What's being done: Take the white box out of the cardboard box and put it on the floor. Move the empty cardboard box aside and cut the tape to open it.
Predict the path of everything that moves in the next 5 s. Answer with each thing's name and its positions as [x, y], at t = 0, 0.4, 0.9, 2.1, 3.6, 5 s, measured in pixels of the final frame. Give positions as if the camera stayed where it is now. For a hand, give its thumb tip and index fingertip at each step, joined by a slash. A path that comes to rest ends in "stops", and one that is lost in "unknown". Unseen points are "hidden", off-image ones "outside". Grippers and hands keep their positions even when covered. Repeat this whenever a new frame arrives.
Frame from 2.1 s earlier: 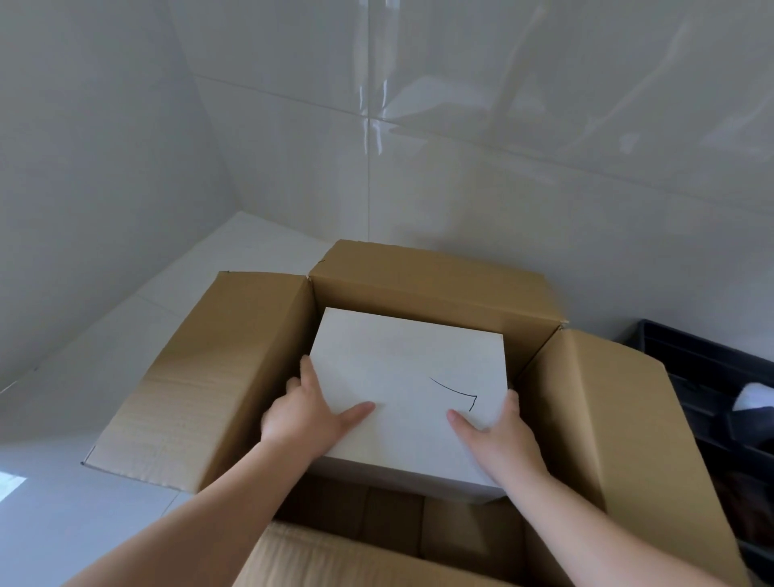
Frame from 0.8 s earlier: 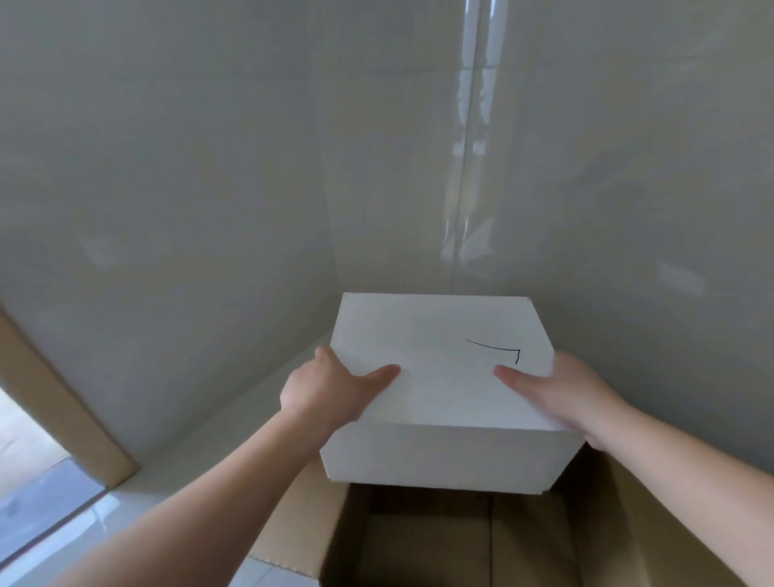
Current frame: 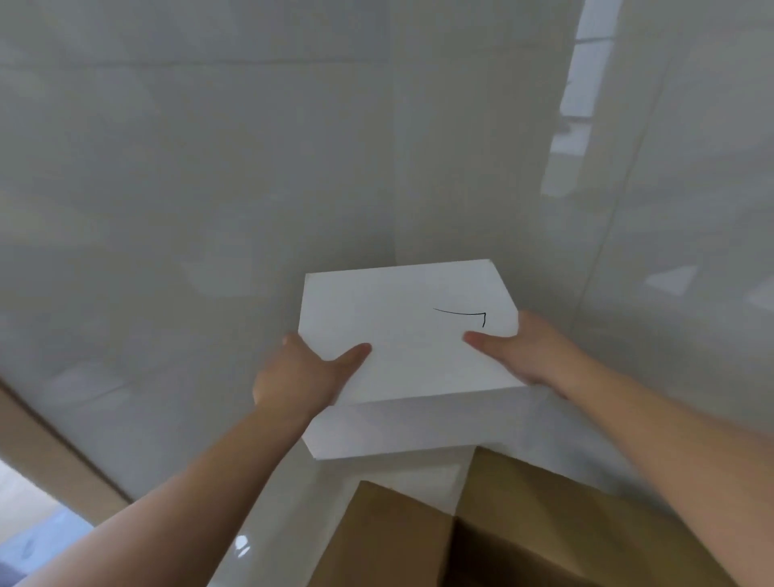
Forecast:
white box: [411, 357] [358, 384] [334, 458] [324, 458] stops
open brown cardboard box: [496, 539] [496, 539] [496, 539] [496, 539] outside outside
left hand: [365, 343]/[305, 346] [314, 384]/[271, 393] [298, 464]/[258, 479] [438, 484]/[427, 450] outside unknown
right hand: [463, 332]/[473, 318] [388, 364]/[401, 351] [367, 437]/[394, 420] [428, 419]/[449, 403] outside unknown

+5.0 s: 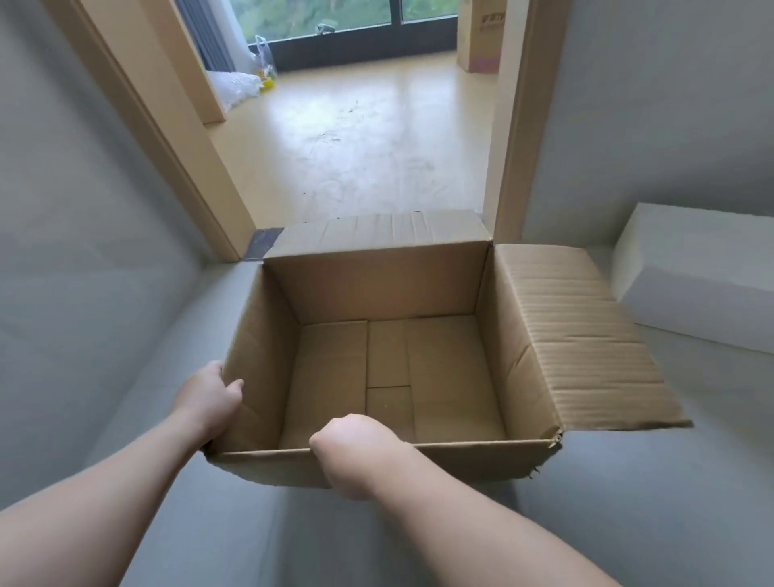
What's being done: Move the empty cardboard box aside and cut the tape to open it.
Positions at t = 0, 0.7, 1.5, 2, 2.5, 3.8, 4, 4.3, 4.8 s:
open brown cardboard box: [393, 351] [345, 376] [518, 361] stops
left hand: [238, 378]/[232, 377] [209, 390]/[178, 373] [773, 368]/outside outside unknown
right hand: [342, 456]/[335, 459] [254, 487]/[285, 463] outside unknown

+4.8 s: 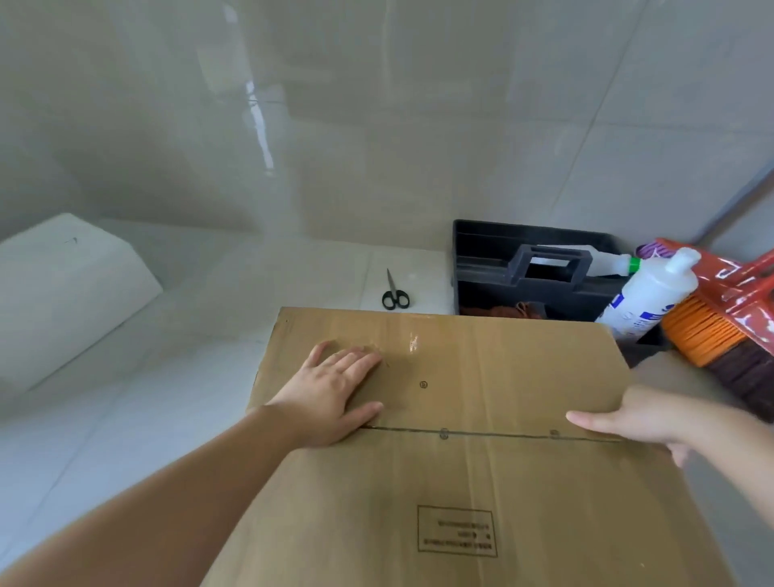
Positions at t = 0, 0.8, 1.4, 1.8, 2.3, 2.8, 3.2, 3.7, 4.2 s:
taped brown cardboard box with stamp: [447, 442] [201, 404] [203, 384] [191, 386] stops
black-handled scissors: [394, 293] [394, 293] [394, 293] [394, 293] [388, 291] [378, 279] [351, 228] [400, 277] [414, 328]
left hand: [381, 400]/[381, 346] [115, 376]/[116, 352] [144, 351]/[149, 346] [240, 312]/[239, 312] [280, 305]/[269, 289] [287, 310]/[279, 294] [334, 310]/[341, 301] [401, 353]/[396, 356] [413, 355]/[401, 351]
right hand: [558, 422]/[603, 403] [304, 335]/[368, 317] [312, 283]/[330, 257] [361, 251]/[369, 262] [391, 295]/[395, 283] [380, 283]/[386, 284] [359, 238]/[356, 240] [398, 287]/[405, 274] [417, 333]/[416, 321]

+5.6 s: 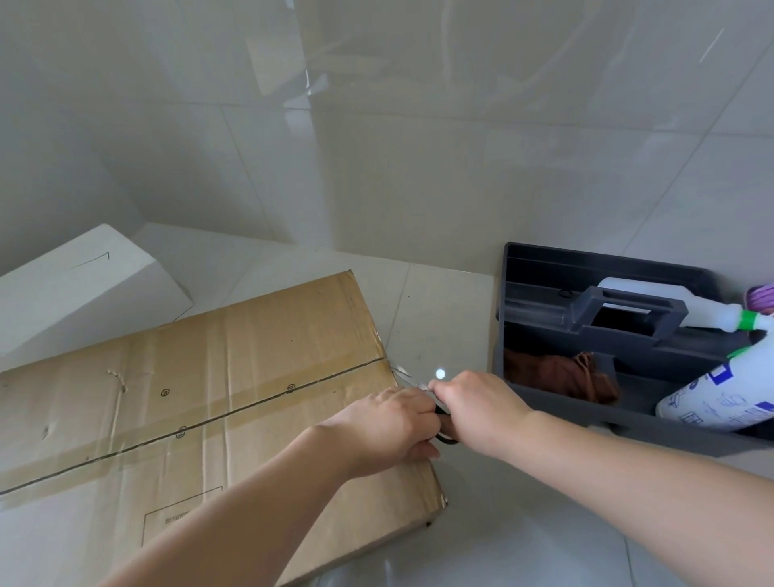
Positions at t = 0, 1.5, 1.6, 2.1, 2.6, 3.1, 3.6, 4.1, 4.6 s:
taped brown cardboard box with stamp: [191, 442] [187, 441] [186, 443] [188, 448] [185, 454] [183, 461] [182, 466] [209, 459] [208, 460]
black-handled scissors: [431, 395] [417, 360] [415, 360] [444, 351] [441, 374] [427, 374] [417, 380] [419, 387] [415, 388]
left hand: [436, 437]/[422, 426] [437, 438]/[414, 427] [439, 440]/[415, 430] [441, 456]/[424, 434] [448, 475]/[421, 460] [454, 493]/[432, 471] [440, 503]/[423, 478] [268, 445]/[270, 432] [274, 441]/[268, 383]
right hand: [434, 407]/[443, 398] [423, 377]/[440, 366] [420, 373]/[432, 364] [433, 365]/[446, 370] [445, 387]/[464, 390] [433, 389]/[445, 386] [424, 394]/[437, 392] [430, 398]/[431, 397] [427, 402]/[427, 399]

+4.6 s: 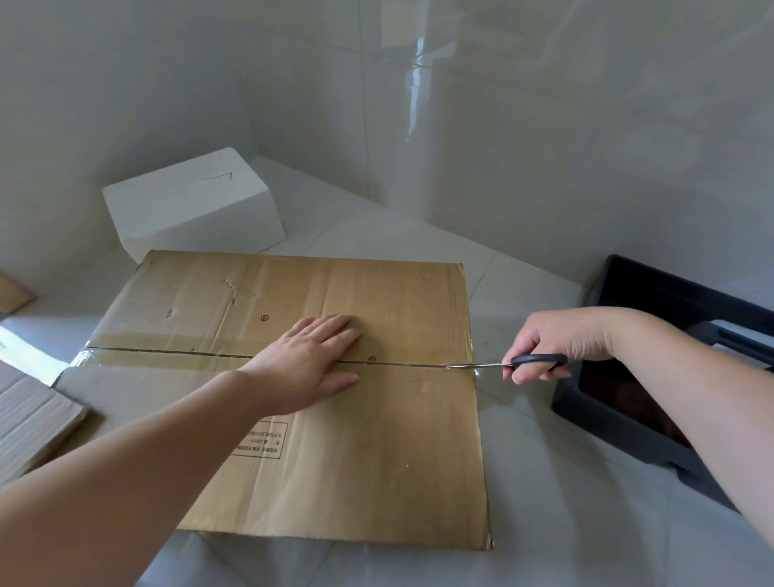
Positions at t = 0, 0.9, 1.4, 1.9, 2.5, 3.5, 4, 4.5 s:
taped brown cardboard box with stamp: [281, 375] [282, 373] [280, 373] [283, 372] [282, 375] [372, 366] [390, 368] [390, 369]
black-handled scissors: [504, 364] [453, 359] [423, 358] [384, 356] [346, 355] [431, 357] [420, 353] [407, 354]
left hand: [356, 372]/[358, 322] [323, 369]/[321, 315] [312, 369]/[308, 315] [302, 373]/[296, 316] [194, 349]/[165, 323] [285, 322]/[221, 294] [301, 322]/[236, 291] [301, 323]/[236, 289]
right hand: [511, 381]/[506, 380] [456, 375]/[465, 377] [423, 373]/[436, 378] [379, 370]/[401, 372] [344, 371]/[365, 370] [429, 374]/[443, 379] [416, 366]/[432, 375] [403, 369]/[419, 376]

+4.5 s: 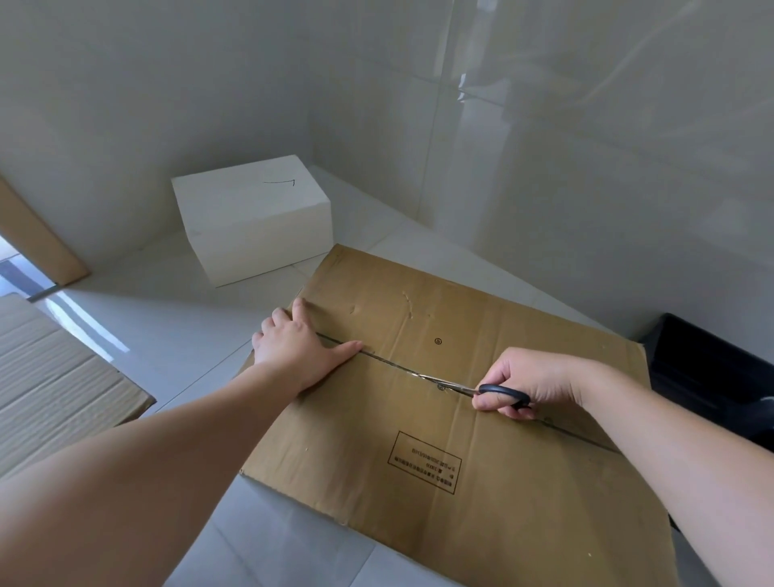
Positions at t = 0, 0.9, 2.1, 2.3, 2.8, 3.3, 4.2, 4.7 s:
black-handled scissors: [472, 391] [442, 375] [379, 354] [375, 351] [335, 338] [308, 331] [346, 328] [486, 362]
left hand: [362, 342]/[298, 297] [350, 338]/[295, 304] [325, 349]/[282, 343] [325, 348]/[282, 347] [321, 347]/[281, 348] [318, 345]/[277, 349] [293, 333]/[255, 334] [388, 366]/[400, 283]
right hand: [468, 405]/[480, 415] [435, 388]/[455, 397] [366, 366]/[387, 377] [365, 364]/[384, 375] [325, 349]/[346, 361] [292, 344]/[310, 355] [333, 354]/[349, 340] [465, 387]/[489, 373]

